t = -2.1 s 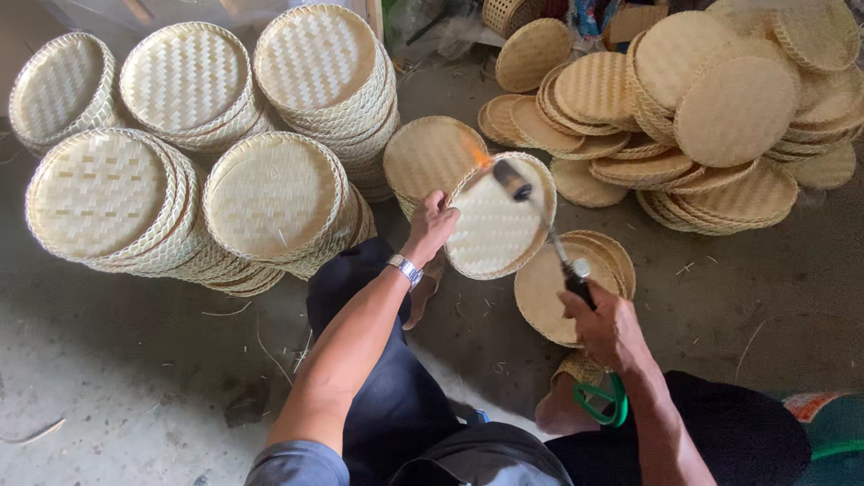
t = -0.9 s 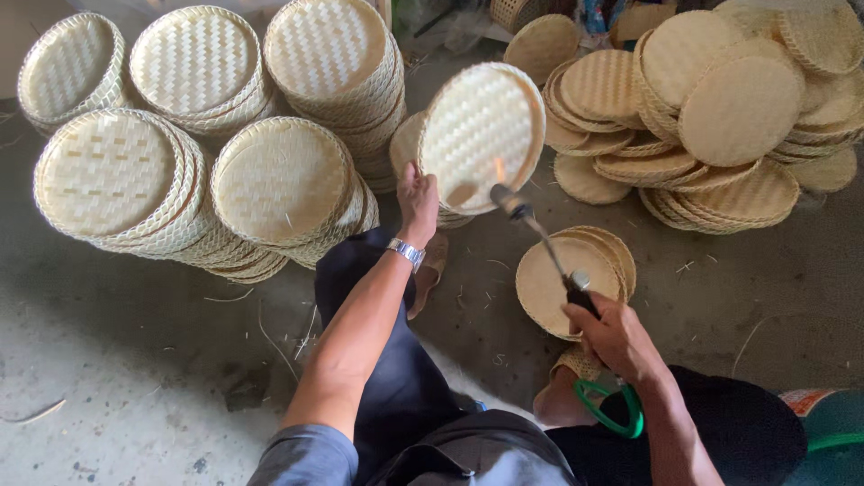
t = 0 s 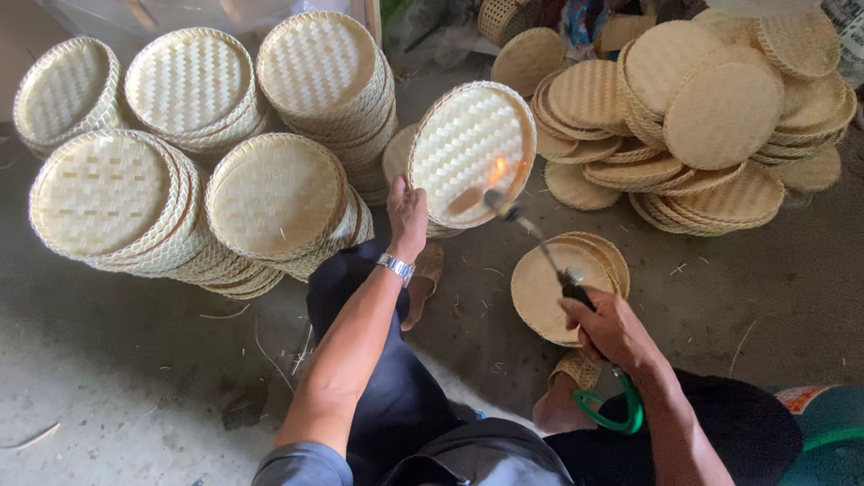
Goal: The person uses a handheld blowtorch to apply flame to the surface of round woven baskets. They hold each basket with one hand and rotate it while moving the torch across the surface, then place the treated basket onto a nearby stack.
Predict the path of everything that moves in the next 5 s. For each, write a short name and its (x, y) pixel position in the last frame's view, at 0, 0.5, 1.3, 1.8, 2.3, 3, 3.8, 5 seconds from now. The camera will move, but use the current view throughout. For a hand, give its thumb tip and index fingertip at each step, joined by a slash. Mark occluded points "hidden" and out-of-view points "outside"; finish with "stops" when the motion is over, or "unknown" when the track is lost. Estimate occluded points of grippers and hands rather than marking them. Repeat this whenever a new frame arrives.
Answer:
blowtorch with green hose: (558, 270) (593, 258) (603, 269) (614, 273) (641, 298) (581, 278) (583, 259) (586, 302)
round woven basket: (473, 154) (470, 157) (469, 182) (469, 199) (477, 174) (462, 205) (466, 221) (451, 163)
left hand: (421, 189)/(419, 184) (419, 191)/(419, 182) (409, 189)/(407, 175) (416, 182)/(418, 165) (456, 127)/(475, 113) (459, 191)/(456, 169) (424, 199)/(428, 201) (381, 175)/(391, 162)
right hand: (567, 298)/(576, 323) (590, 291)/(597, 317) (607, 293)/(608, 321) (619, 306)/(618, 335) (652, 326)/(643, 353) (593, 309)/(592, 335) (584, 282)/(586, 308) (606, 332)/(604, 355)

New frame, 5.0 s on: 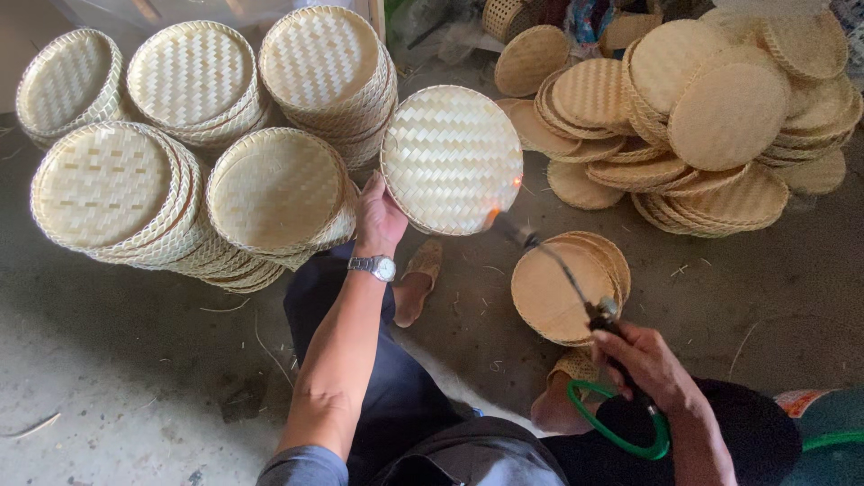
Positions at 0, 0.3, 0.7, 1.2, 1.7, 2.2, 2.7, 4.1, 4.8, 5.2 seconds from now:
blowtorch with green hose: (586, 302) (584, 272) (605, 270) (575, 256) (570, 282) (571, 283) (649, 238) (683, 224) (658, 243) (629, 277)
round woven basket: (452, 161) (462, 173) (463, 184) (466, 206) (434, 176) (448, 169) (479, 88) (425, 149) stops
round woven basket: (559, 292) (559, 292) (559, 292) (559, 292) (559, 292) (559, 292) (559, 292) (571, 265) (525, 219) (504, 141)
left hand: (381, 172)/(392, 159) (395, 173)/(401, 167) (407, 177)/(414, 171) (438, 192)/(444, 186) (406, 177)/(413, 167) (416, 168)/(425, 163) (470, 177)/(468, 177) (520, 284)/(519, 283) (480, 237)/(479, 233) (458, 188)/(456, 187)
right hand: (605, 333)/(603, 356) (600, 310)/(598, 334) (612, 299)/(611, 326) (586, 293)/(593, 319) (586, 317)/(595, 342) (591, 309)/(598, 334) (653, 266)/(648, 290) (680, 249)/(673, 268) (656, 271)/(650, 290) (627, 309)/(627, 335)

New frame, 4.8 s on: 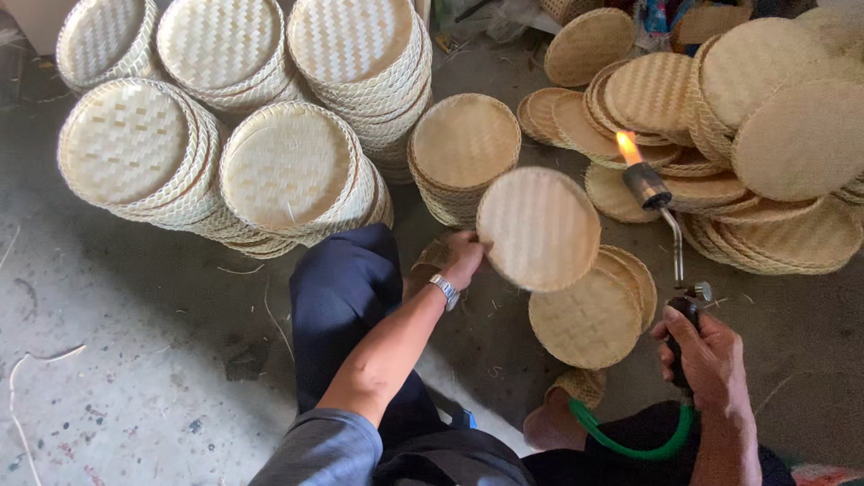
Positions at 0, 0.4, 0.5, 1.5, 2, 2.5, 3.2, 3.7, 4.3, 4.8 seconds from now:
blowtorch with green hose: (679, 281) (638, 314) (614, 328) (641, 301) (648, 296) (639, 280) (623, 271) (576, 313) (631, 269) (669, 266)
round woven basket: (539, 229) (523, 147) (519, 136) (503, 157) (497, 179) (488, 202) (502, 220) (507, 165) (525, 197) (554, 243)
left hand: (490, 240)/(490, 235) (470, 189)/(468, 187) (469, 185)/(465, 182) (441, 181)/(443, 177) (433, 174)/(433, 168) (440, 176)/(436, 167) (463, 192)/(459, 184) (453, 196)/(453, 180) (482, 252)/(479, 233) (507, 302)/(495, 264)
right hand: (671, 312)/(661, 329) (630, 349)/(626, 375) (617, 360)/(615, 387) (633, 332)/(632, 364) (642, 328)/(639, 360) (639, 311)/(638, 343) (611, 298)/(612, 328) (581, 347)/(588, 376) (600, 301)/(603, 316) (617, 294)/(630, 295)

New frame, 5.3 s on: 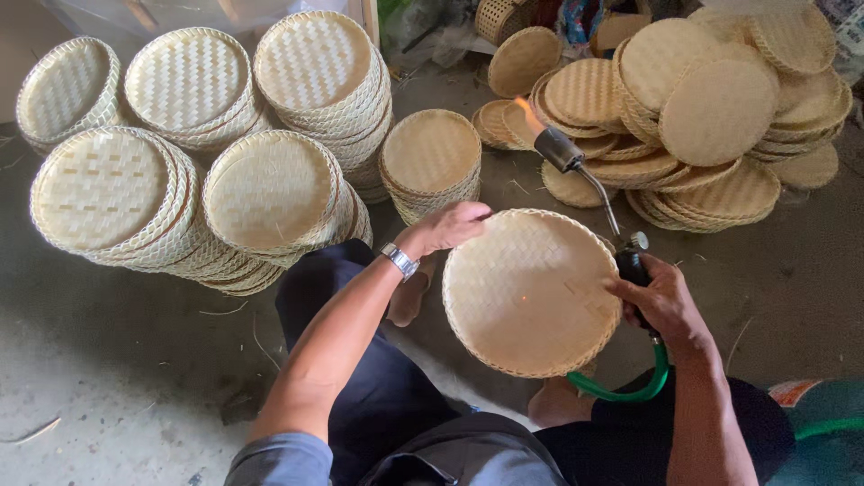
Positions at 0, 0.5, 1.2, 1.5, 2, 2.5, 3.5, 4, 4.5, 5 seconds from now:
blowtorch with green hose: (618, 238) (555, 263) (591, 262) (547, 273) (579, 277) (597, 254) (597, 267) (640, 267) (597, 271) (570, 254)
round woven basket: (532, 293) (488, 225) (469, 214) (488, 193) (460, 156) (457, 172) (453, 191) (468, 181) (466, 184) (465, 214)
left hand: (483, 228)/(485, 223) (445, 215)/(442, 219) (418, 206)/(418, 194) (434, 205)/(435, 200) (408, 189)/(406, 189) (400, 187)/(402, 179) (402, 177)/(400, 159) (435, 147)/(451, 131) (466, 164)/(471, 134) (445, 198)/(454, 184)
right hand: (607, 279)/(615, 280) (571, 297)/(574, 315) (591, 289)/(597, 315) (562, 301)/(568, 323) (579, 310)/(585, 332) (596, 285)/(603, 314) (604, 286)/(607, 316) (651, 298)/(643, 324) (610, 305)/(610, 330) (582, 281)/(582, 307)

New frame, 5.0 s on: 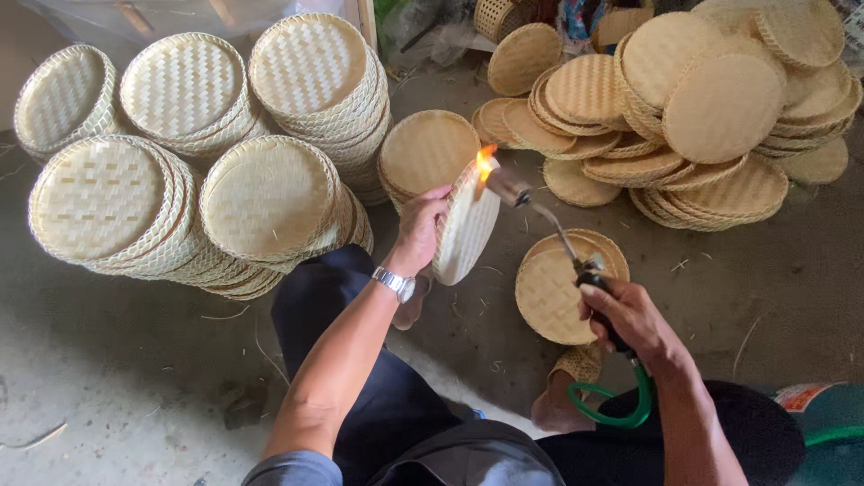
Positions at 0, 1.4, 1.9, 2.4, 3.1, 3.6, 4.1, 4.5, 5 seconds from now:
blowtorch with green hose: (575, 261) (605, 255) (553, 289) (576, 301) (576, 307) (612, 283) (616, 250) (636, 253) (652, 234)
round woven basket: (467, 219) (474, 192) (478, 181) (451, 165) (448, 154) (449, 160) (481, 205) (476, 168) (433, 136)
left hand: (447, 202)/(456, 188) (408, 197)/(414, 186) (421, 196)/(426, 186) (386, 184)/(393, 172) (372, 168)/(380, 155) (368, 162)/(377, 147) (419, 184)/(428, 179) (441, 164)/(448, 157) (450, 177)/(459, 172)
right hand: (588, 289)/(587, 314) (614, 286)/(612, 315) (572, 317)/(577, 342) (590, 330)/(592, 358) (599, 333)/(597, 357) (628, 309)/(615, 327) (625, 283)/(619, 309) (641, 286)/(636, 311) (658, 258)/(650, 279)

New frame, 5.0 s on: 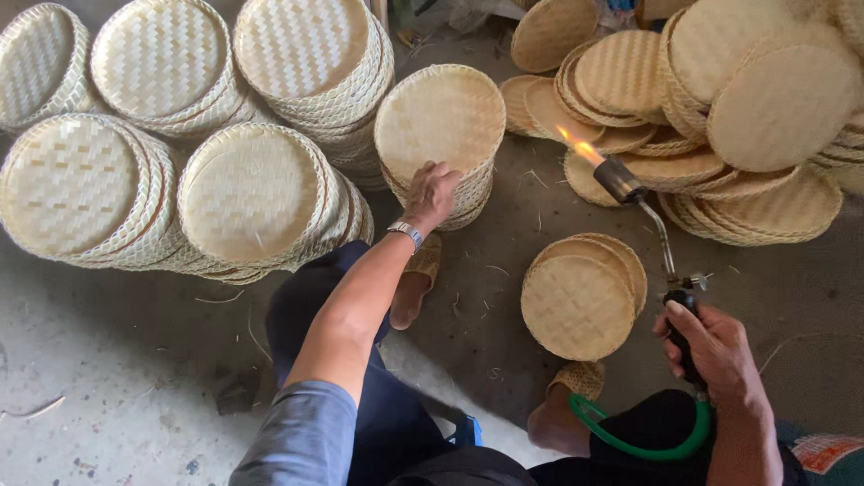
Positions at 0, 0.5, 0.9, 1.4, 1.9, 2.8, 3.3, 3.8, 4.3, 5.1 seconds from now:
blowtorch with green hose: (671, 274) (694, 261) (721, 250) (723, 258) (711, 274) (593, 336) (591, 331) (613, 311) (626, 303) (618, 307)
round woven basket: (440, 124) (417, 142) stops
round woven basket: (576, 306) (576, 306) (581, 307) (574, 313) (560, 282) (496, 157) (478, 155) (480, 165) (477, 185) (467, 217)
left hand: (449, 183)/(459, 179) (498, 240)/(507, 214) (558, 315)/(536, 289) (542, 320)/(537, 314) (514, 286)/(514, 277) (450, 208)/(445, 203) (434, 210)/(432, 203) (425, 208)/(426, 194) (414, 200)/(416, 193) (420, 209)/(416, 192)
right hand: (674, 305)/(662, 325) (693, 289)/(680, 299) (713, 278)/(699, 298) (713, 287)/(698, 307) (700, 302)/(690, 323) (607, 366)/(605, 395) (594, 358)/(596, 387) (616, 342)/(614, 372) (625, 340)/(617, 370) (621, 333)/(615, 366)

